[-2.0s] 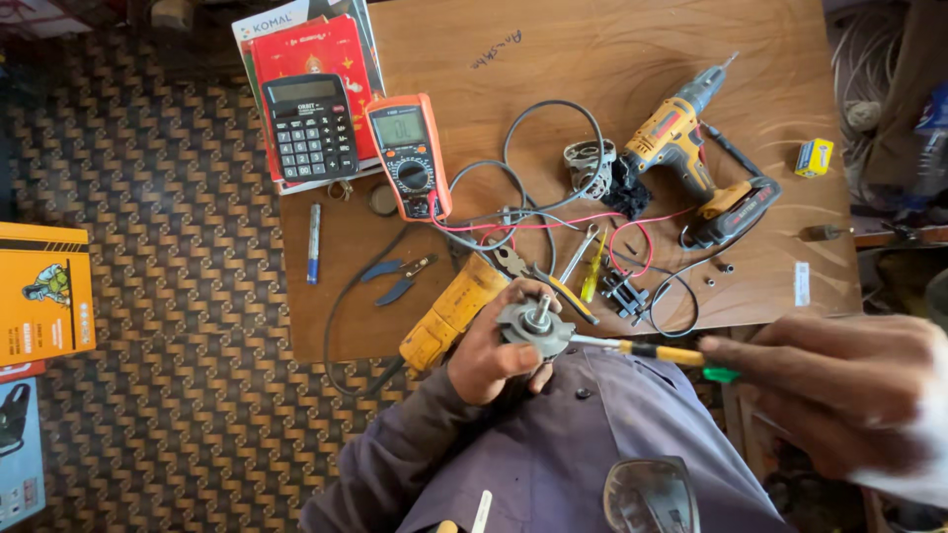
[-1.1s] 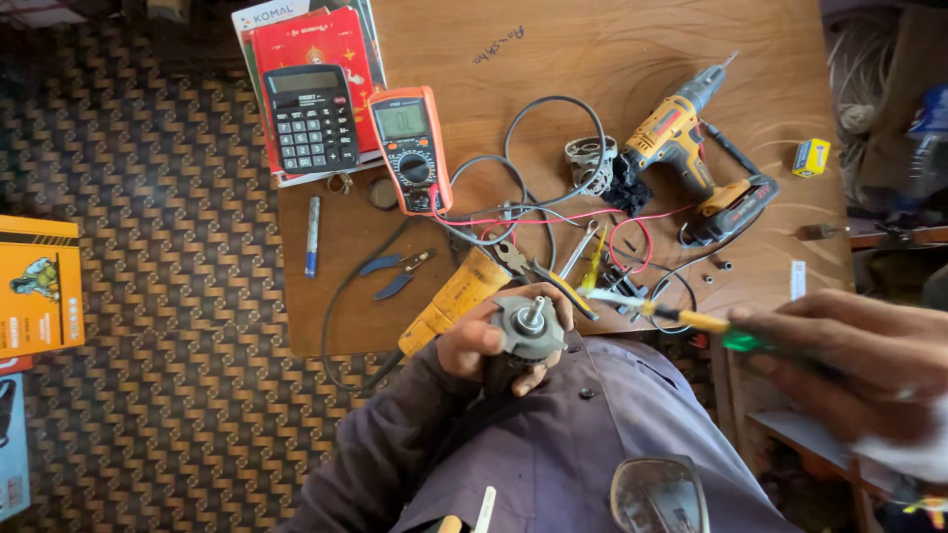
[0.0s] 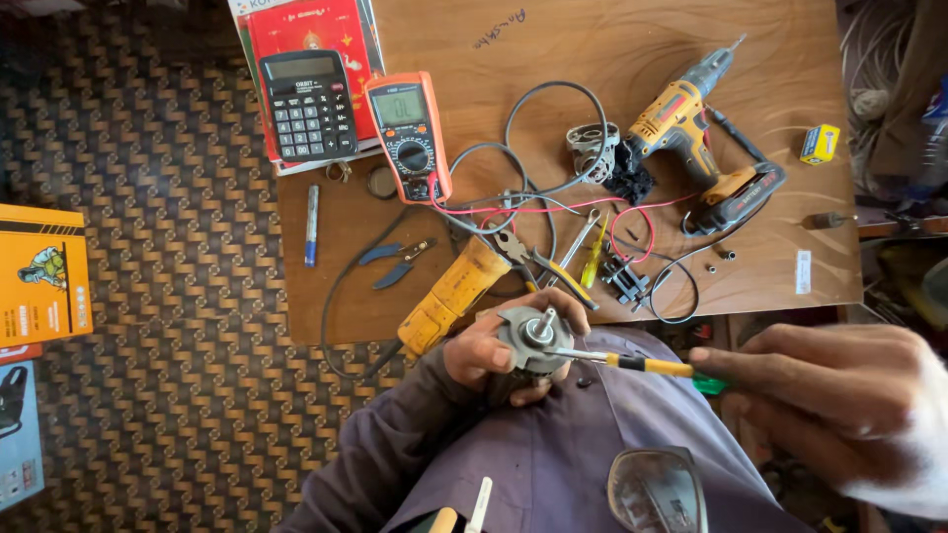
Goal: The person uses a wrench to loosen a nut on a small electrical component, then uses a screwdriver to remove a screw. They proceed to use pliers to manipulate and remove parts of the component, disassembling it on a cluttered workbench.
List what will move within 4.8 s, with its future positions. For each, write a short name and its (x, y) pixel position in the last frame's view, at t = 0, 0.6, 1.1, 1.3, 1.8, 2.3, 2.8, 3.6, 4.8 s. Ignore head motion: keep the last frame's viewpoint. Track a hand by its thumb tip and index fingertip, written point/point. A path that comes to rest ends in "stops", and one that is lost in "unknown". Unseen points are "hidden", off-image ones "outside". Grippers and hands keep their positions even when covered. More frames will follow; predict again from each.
motor armature with gray metal end plate: (533, 342) (529, 343) (551, 327) (545, 320) (531, 311) (536, 300) (529, 285) (534, 320) (541, 322)
green-handled screwdriver: (664, 367) (645, 366) (674, 360) (664, 357) (647, 346) (619, 345) (610, 324) (651, 340) (633, 365)
left hand: (501, 361)/(575, 328) (528, 368)/(563, 324) (585, 356)/(551, 286) (579, 345)/(538, 277) (562, 329)/(519, 263) (538, 319)/(520, 253) (554, 306)/(524, 254) (520, 354)/(575, 322) (576, 341)/(556, 291)
right hand: (743, 407)/(707, 354) (697, 402)/(673, 349) (735, 398)/(713, 350) (713, 395)/(692, 345) (710, 385)/(693, 340) (659, 390)/(650, 351) (645, 375)/(629, 323) (690, 383)/(649, 333) (665, 398)/(642, 351)

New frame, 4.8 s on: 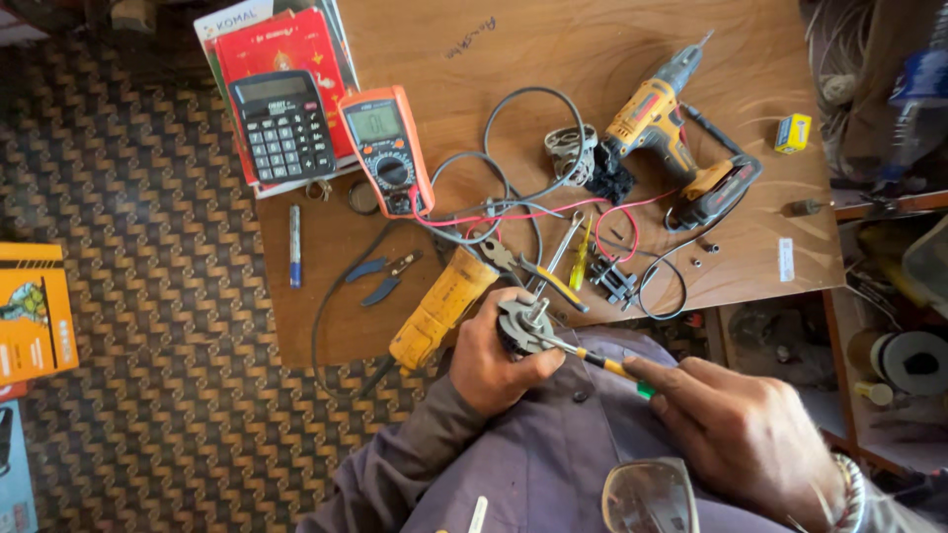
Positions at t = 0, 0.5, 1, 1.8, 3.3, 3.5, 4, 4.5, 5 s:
motor armature with gray metal end plate: (523, 327) (537, 328) (534, 359) (587, 376) (617, 385) (615, 388) (614, 390) (615, 399) (599, 391)
green-handled screwdriver: (613, 367) (592, 255) (539, 258) stops
left hand: (559, 345)/(536, 295) (564, 367)/(554, 307) (545, 386)/(540, 343) (600, 399)/(596, 366) (608, 422)/(611, 394) (606, 424)/(618, 393) (605, 428)/(618, 397) (608, 431)/(615, 402) (606, 423)/(617, 388)
right hand: (650, 398)/(625, 351) (614, 286)/(609, 255) (581, 407)/(526, 307) (614, 412)/(574, 329) (629, 432)/(601, 340) (634, 437)/(603, 350) (641, 434)/(607, 352) (639, 439)/(609, 356) (629, 441)/(594, 358)

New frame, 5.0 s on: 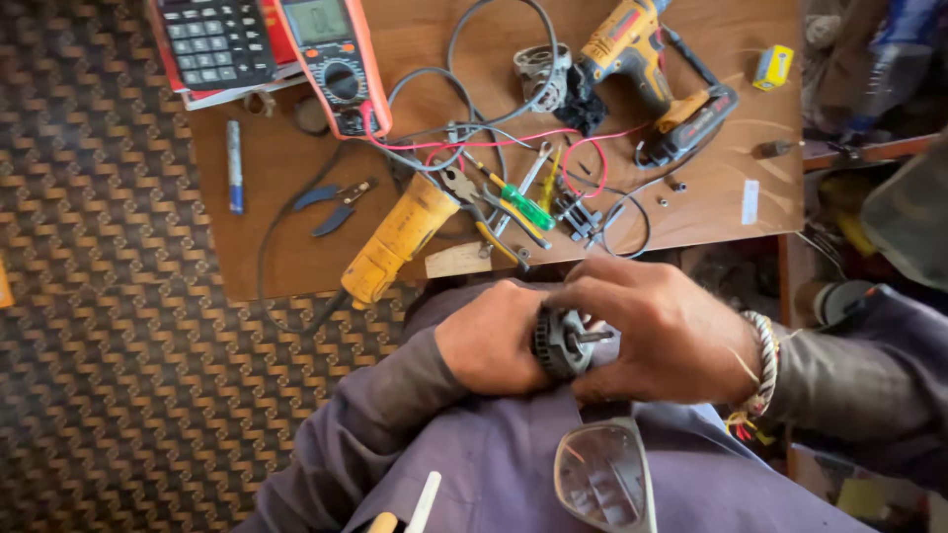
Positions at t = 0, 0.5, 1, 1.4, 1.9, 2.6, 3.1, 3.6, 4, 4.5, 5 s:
motor armature with gray metal end plate: (560, 342) (552, 319) (574, 312) (590, 337) (598, 343) (599, 341) (609, 342) (616, 341) (573, 318) (542, 294) (522, 292)
left hand: (566, 375)/(579, 340) (555, 360)/(561, 307) (554, 334)/(533, 298) (575, 356)/(553, 327) (580, 362)/(559, 336) (583, 364)/(570, 334) (597, 363)/(573, 336) (597, 365)/(578, 342) (573, 348)/(562, 311) (562, 324)/(559, 264) (551, 319)/(527, 241)
right hand: (588, 393)/(556, 307) (571, 366)/(541, 275) (562, 374)/(567, 282) (605, 373)/(589, 292) (607, 384)/(589, 302) (613, 380)/(591, 296) (619, 392)/(608, 300) (623, 389)/(611, 298) (579, 379)/(566, 267) (560, 342)/(555, 248) (530, 355)/(538, 242)

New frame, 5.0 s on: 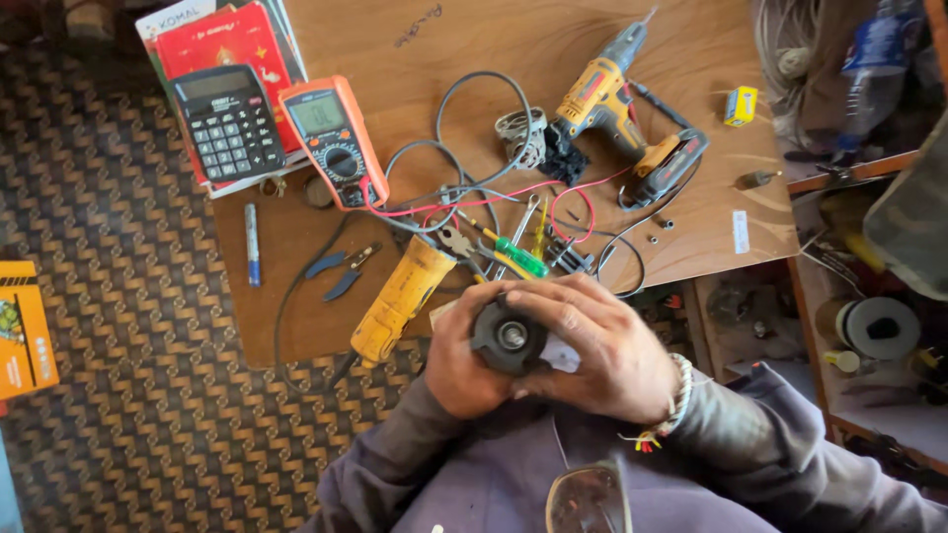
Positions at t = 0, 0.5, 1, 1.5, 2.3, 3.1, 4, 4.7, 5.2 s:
motor armature with gray metal end plate: (508, 335) (425, 323) (422, 338) (468, 313) (468, 309) (474, 308) (486, 314) (495, 335) (465, 322)
small metal nut: (653, 238) (653, 238) (653, 238) (605, 258) (486, 305) (503, 303) hidden hidden hidden
left hand: (540, 358)/(512, 286) (473, 344)/(417, 282) (472, 361)/(423, 294) (500, 336)/(467, 271) (483, 334)/(463, 266) (485, 336)/(469, 273) (494, 343)/(486, 275) (497, 360)/(496, 294) (487, 345)/(470, 290)
right hand: (518, 395)/(514, 290) (599, 299)/(604, 258) (663, 252)/(663, 242) (631, 254)/(631, 242) (516, 309)/(512, 290) (515, 321)/(522, 314) (517, 326)/(526, 310) (518, 335)/(531, 330) (537, 301)/(541, 292)

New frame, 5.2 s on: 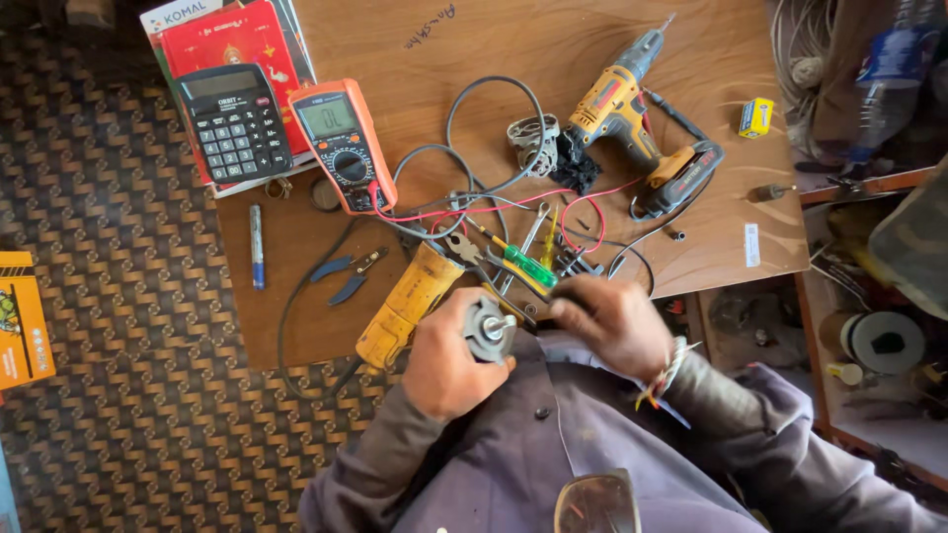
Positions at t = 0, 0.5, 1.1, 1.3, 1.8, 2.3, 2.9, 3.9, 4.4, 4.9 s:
motor armature with gray metal end plate: (489, 330) (446, 325) (402, 330) (409, 315) (466, 297) (483, 327) (447, 268) (439, 322) (421, 269) (435, 286)
combination pliers with yellow and black handles: (478, 259) (478, 259) (496, 257) (556, 248) (598, 277) (569, 307) (533, 270) (520, 308) (500, 280) (518, 287)
left hand: (511, 353)/(494, 298) (496, 358)/(450, 292) (454, 361)/(408, 296) (457, 351)/(418, 282) (506, 348)/(482, 262) (511, 393)/(514, 292) (483, 266)/(417, 221) (470, 373)/(461, 280) (456, 272)/(390, 228) (488, 310)/(434, 243)
right hand: (561, 310)/(564, 301) (524, 305)/(528, 293) (521, 296)/(524, 286) (602, 318)/(566, 278) (605, 339)/(616, 323) (636, 341)/(636, 302) (544, 333)/(563, 294) (552, 356)/(542, 307) (506, 353)/(533, 323) (529, 342)/(544, 301)

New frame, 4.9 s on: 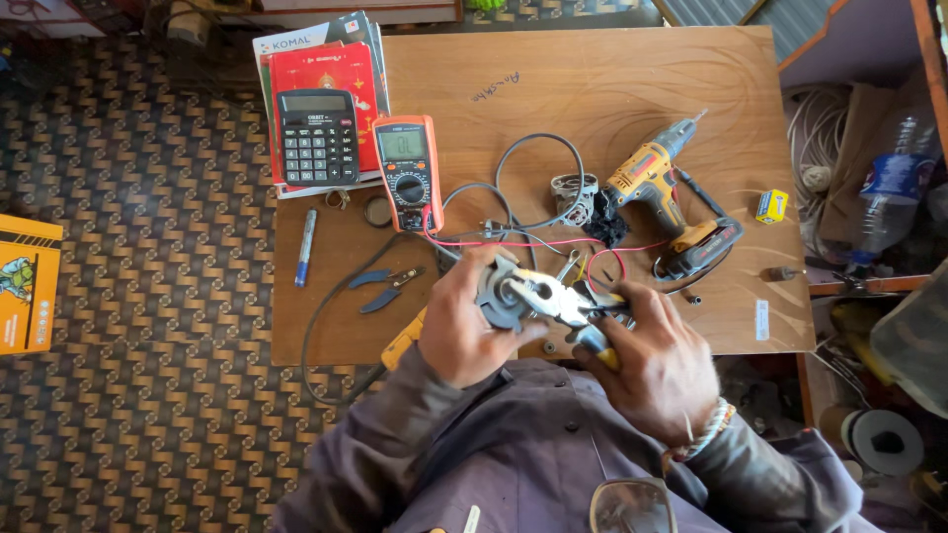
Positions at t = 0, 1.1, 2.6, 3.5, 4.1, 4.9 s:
motor armature with gray metal end plate: (501, 293) (493, 282) (535, 289) (545, 294) (554, 287) (558, 297)
combination pliers with yellow and black handles: (570, 306) (608, 304) (584, 278) (783, 225) (652, 269) (644, 277)
left hand: (544, 321)/(507, 254) (542, 310)/(494, 248) (577, 326)/(543, 259) (579, 326)/(543, 255) (590, 339)/(565, 265) (591, 348)/(567, 274)
right hand: (575, 358)/(592, 322) (607, 357)/(626, 315) (675, 305)/(641, 247) (700, 283)/(715, 215) (687, 330)/(671, 267) (710, 337)/(690, 269)

